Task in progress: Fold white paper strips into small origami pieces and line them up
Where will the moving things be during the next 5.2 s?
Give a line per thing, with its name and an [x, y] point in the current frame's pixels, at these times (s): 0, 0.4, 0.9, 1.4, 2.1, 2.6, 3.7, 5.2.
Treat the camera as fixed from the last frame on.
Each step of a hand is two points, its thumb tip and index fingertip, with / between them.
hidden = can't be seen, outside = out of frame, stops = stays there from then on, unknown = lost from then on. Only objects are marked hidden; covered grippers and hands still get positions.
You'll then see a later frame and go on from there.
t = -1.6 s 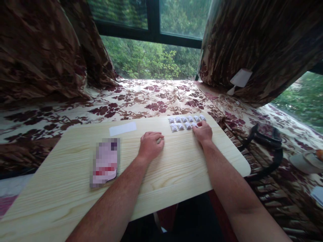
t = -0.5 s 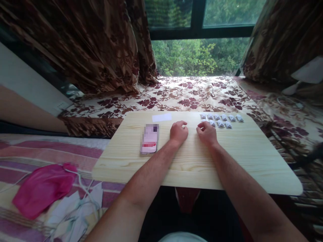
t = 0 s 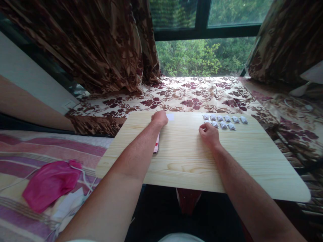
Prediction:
white paper strip: [170, 116] [171, 116] [172, 116] [172, 116] [174, 120] [177, 118] [192, 125] [192, 132]
stack of white paper strips: [170, 117] [170, 117] [172, 117] [173, 117] [174, 121] stops
right hand: [201, 128]/[200, 128] [201, 128]/[200, 128] [201, 128]/[200, 128] [201, 128]/[200, 129] [199, 129]/[199, 130] [198, 130]/[198, 131] [201, 115]/[199, 122] [195, 125]/[197, 123]

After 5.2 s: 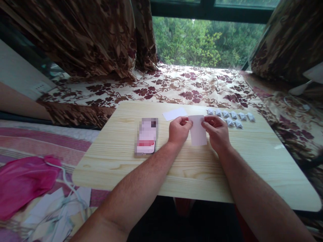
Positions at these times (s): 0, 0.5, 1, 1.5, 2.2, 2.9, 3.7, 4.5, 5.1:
white paper strip: [198, 130] [196, 131] [194, 131] [193, 131] [198, 127] [198, 126] [196, 123] [194, 116] [199, 133]
left hand: [193, 121]/[191, 120] [192, 120]/[190, 120] [191, 120]/[189, 120] [194, 120]/[191, 121] [192, 120]/[192, 117] [192, 120]/[191, 117] [189, 119]/[187, 115] [188, 120]/[181, 114] [198, 124]/[196, 122]
right hand: [202, 123]/[204, 120] [200, 125]/[200, 121] [200, 127]/[199, 122] [200, 124]/[199, 123] [207, 117]/[204, 121] [209, 116]/[206, 122] [206, 118]/[203, 122] [204, 120]/[207, 121] [203, 122]/[204, 115]

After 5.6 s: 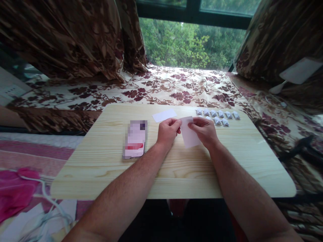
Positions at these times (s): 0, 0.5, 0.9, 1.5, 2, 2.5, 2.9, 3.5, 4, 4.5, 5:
white paper strip: [189, 132] [188, 135] [187, 133] [187, 134] [185, 134] [185, 135] [187, 131] [186, 132] [182, 131] stops
left hand: [182, 121]/[181, 125] [181, 120]/[181, 123] [183, 120]/[181, 121] [180, 120]/[178, 118] [182, 120]/[179, 118] [181, 120]/[179, 118] [188, 123]/[184, 121] [187, 123]/[187, 126] [184, 121]/[182, 125] [185, 122]/[183, 123] [188, 124]/[182, 120]
right hand: [189, 124]/[187, 122] [190, 124]/[186, 123] [189, 124]/[188, 122] [186, 128]/[183, 122] [184, 129]/[185, 121] [183, 130]/[186, 128] [188, 124]/[193, 118] [186, 125]/[186, 122] [187, 129]/[182, 121] [184, 127]/[187, 125] [187, 123]/[188, 121]

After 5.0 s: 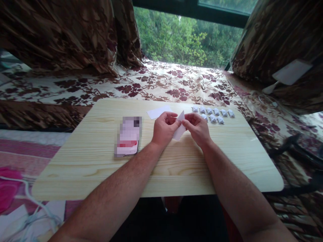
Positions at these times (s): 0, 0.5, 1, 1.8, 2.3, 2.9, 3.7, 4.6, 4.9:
left hand: [184, 121]/[177, 117] [186, 123]/[181, 119] [184, 123]/[181, 120] stops
right hand: [182, 120]/[184, 119] [185, 119]/[186, 119] [185, 119]/[187, 119] [184, 120]/[186, 120] [184, 120]/[187, 120] [185, 118]/[187, 120] stops

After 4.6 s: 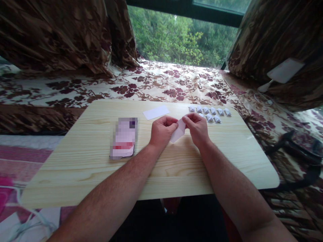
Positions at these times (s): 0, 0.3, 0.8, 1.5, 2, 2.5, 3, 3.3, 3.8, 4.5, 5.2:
left hand: [180, 124]/[178, 122] [180, 124]/[178, 122] [180, 124]/[179, 122] [181, 125]/[179, 123] [181, 125]/[179, 123] [181, 126]/[179, 123] [180, 126]/[179, 124] [179, 125]/[178, 123] [178, 123]/[176, 121] [176, 122]/[175, 119] [175, 121]/[173, 118]
right hand: [183, 117]/[184, 120] [184, 117]/[185, 120] [186, 116]/[186, 119] [187, 116]/[187, 120] [186, 116]/[187, 119] [187, 117]/[189, 119] [186, 116]/[187, 119] [183, 117]/[184, 120] [181, 118]/[181, 122] [179, 120]/[180, 126] [177, 121]/[179, 128]

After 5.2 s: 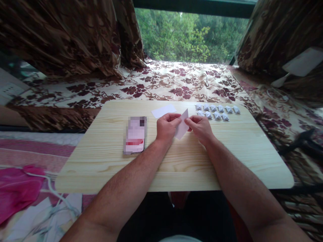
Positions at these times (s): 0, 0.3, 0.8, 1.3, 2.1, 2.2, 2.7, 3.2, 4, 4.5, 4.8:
white paper strip: [182, 125] [182, 124] [180, 123] [180, 122] [180, 122] [180, 123] [179, 130] [178, 133] [178, 130] [182, 130] [185, 128]
left hand: [182, 119]/[180, 116] [181, 118]/[179, 115] [179, 117]/[177, 114] [178, 116]/[176, 113] [179, 116]/[176, 113] [180, 117]/[177, 114] [185, 119]/[183, 119] [184, 120]/[183, 119] [176, 109]/[177, 112] [186, 118]/[183, 122] [187, 122]/[186, 119]
right hand: [184, 119]/[186, 126] [185, 121]/[186, 127] [185, 122]/[185, 126] [185, 123]/[186, 127] [182, 119]/[184, 131] [183, 119]/[184, 131] [180, 124]/[186, 134] [180, 126]/[188, 134] [180, 124]/[185, 134] [186, 118]/[187, 130] [187, 116]/[188, 127]

